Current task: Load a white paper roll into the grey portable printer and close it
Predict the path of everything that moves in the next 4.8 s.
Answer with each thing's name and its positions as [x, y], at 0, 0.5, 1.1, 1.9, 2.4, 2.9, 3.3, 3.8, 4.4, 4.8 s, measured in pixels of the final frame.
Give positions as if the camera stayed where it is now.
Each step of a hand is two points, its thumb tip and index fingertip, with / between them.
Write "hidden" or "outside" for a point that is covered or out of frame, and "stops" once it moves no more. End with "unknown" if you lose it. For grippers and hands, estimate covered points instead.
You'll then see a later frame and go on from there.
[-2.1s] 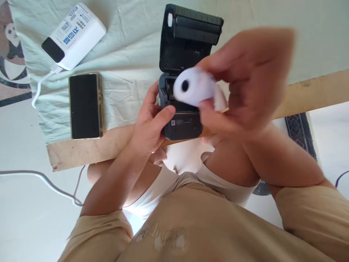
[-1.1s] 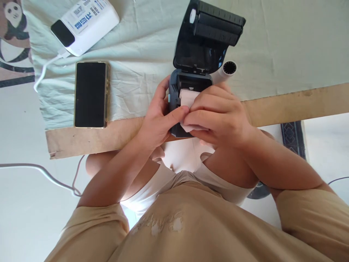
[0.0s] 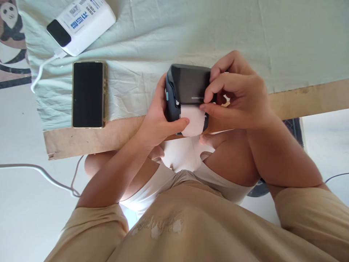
white paper roll with narrow core: [193, 115] [188, 129] [188, 128] [184, 120] [195, 102] [242, 70] [276, 48] [258, 58] stops
white paper roll with wide core: [221, 71] [221, 71] [221, 71] [221, 71] [221, 71] [221, 71] [221, 71] [221, 71] [226, 65] [245, 55]
left hand: [188, 117]/[176, 75] [186, 101]/[182, 90] [186, 100]/[184, 88] [163, 81]/[180, 88] [180, 89]/[190, 87] [176, 87]/[182, 85] [173, 83]/[184, 85] [173, 85]/[184, 85] stops
right hand: [200, 107]/[204, 104] [191, 119]/[190, 72] [194, 119]/[189, 74] [195, 113]/[205, 70] [202, 93]/[200, 87] unknown

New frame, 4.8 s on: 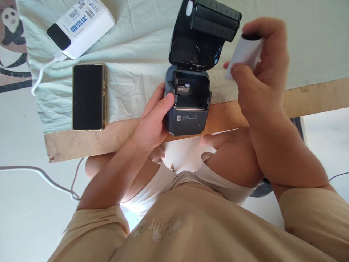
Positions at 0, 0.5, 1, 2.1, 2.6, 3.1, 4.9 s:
white paper roll with wide core: [244, 55] [195, 85] [188, 95] [190, 110] [191, 125] stops
left hand: [173, 87]/[183, 87] [180, 99]/[177, 87] [180, 98]/[179, 88] [188, 112]/[178, 87] [183, 106]/[176, 88] [184, 102]/[178, 91] [183, 105]/[178, 90]
right hand: [228, 75]/[238, 32] [202, 95]/[197, 87] [194, 99]/[195, 106] [201, 101]/[208, 88] [194, 113]/[193, 72] [195, 115]/[188, 75] [194, 116]/[187, 73]

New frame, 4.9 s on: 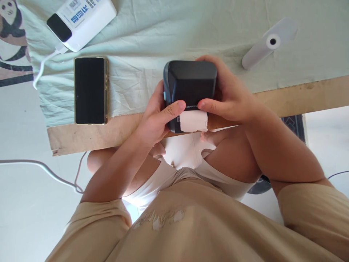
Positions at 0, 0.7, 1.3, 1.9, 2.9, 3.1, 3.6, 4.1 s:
grey portable printer: [189, 95] [190, 95] [189, 94] [193, 91] [189, 87] stops
white paper roll with wide core: [194, 121] [193, 121] [188, 117] [196, 94] [248, 57] [225, 65] stops
left hand: [186, 98]/[181, 84] [170, 81]/[183, 87] [166, 81]/[172, 96] [178, 84]/[186, 85] [174, 81]/[182, 85] stops
right hand: [197, 110]/[190, 67] [194, 106]/[190, 69] [193, 112]/[189, 64] [237, 45]/[238, 53] [223, 69]/[236, 61] [212, 80]/[219, 64] [250, 59]/[267, 11] [246, 64]/[260, 44]

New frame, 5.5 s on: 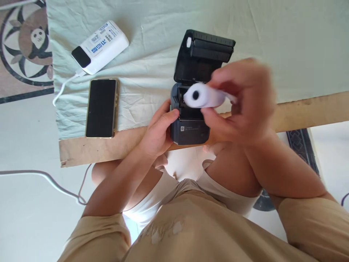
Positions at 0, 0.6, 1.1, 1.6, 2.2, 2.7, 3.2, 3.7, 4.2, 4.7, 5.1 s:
white paper roll with narrow core: [205, 96] [189, 107] [185, 111] [194, 119] [192, 136] [188, 140] [188, 139] [189, 135] [190, 139] [194, 112] [196, 112]
left hand: [180, 103]/[184, 102] [178, 104]/[183, 104] [187, 114]/[182, 106] [190, 128]/[184, 99] [192, 129]/[183, 102] [178, 104]/[185, 101] [172, 101]/[186, 104] [163, 95]/[182, 100] [168, 96]/[181, 106] [175, 100]/[190, 103] [181, 101]/[191, 104]
right hand: [199, 104]/[195, 89] [197, 108]/[192, 114] [184, 141]/[190, 139] [214, 99]/[216, 95] [198, 121]/[198, 87] [194, 125]/[199, 81] [194, 125]/[196, 81] unknown

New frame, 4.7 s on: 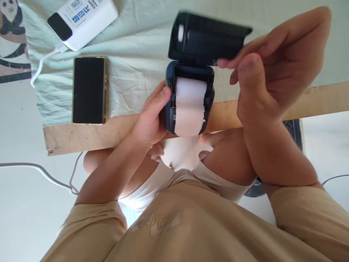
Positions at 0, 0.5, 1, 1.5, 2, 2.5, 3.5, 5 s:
grey portable printer: [190, 93] [192, 95] [189, 92] [187, 89] [179, 89] [178, 91] [180, 90] [182, 91]
white paper roll with narrow core: [191, 93] [193, 96] [293, 48] [262, 52] [264, 50] [267, 47] stops
white paper roll with wide core: [195, 52] [195, 52] [195, 52] [195, 52] [195, 52] [217, 51] [234, 53] [230, 73]
left hand: [170, 81]/[187, 86] [177, 82]/[188, 86] [165, 77]/[183, 86] [158, 76]/[185, 83] [146, 72]/[175, 83] [140, 70]/[175, 84] [155, 76]/[179, 81] [158, 80]/[182, 82]
right hand: [237, 54]/[247, 73] [197, 100]/[193, 95] [304, 52]/[284, 35] [240, 70]/[253, 48] [223, 62]/[219, 44] [213, 71]/[219, 40] [239, 43]/[230, 55] [220, 70]/[225, 54]

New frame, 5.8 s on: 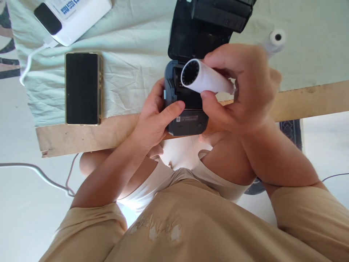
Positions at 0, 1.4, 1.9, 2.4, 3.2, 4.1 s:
grey portable printer: [187, 95] [188, 93] [191, 95] [188, 97] [190, 98] [196, 92]
white paper roll with wide core: hidden [191, 103] [194, 107] [189, 129] [191, 126] [192, 106]
left hand: [187, 97]/[180, 85] [191, 110]/[177, 79] [191, 116]/[174, 69] [183, 91]/[177, 83] [185, 83]/[182, 88] [169, 79]/[185, 83]

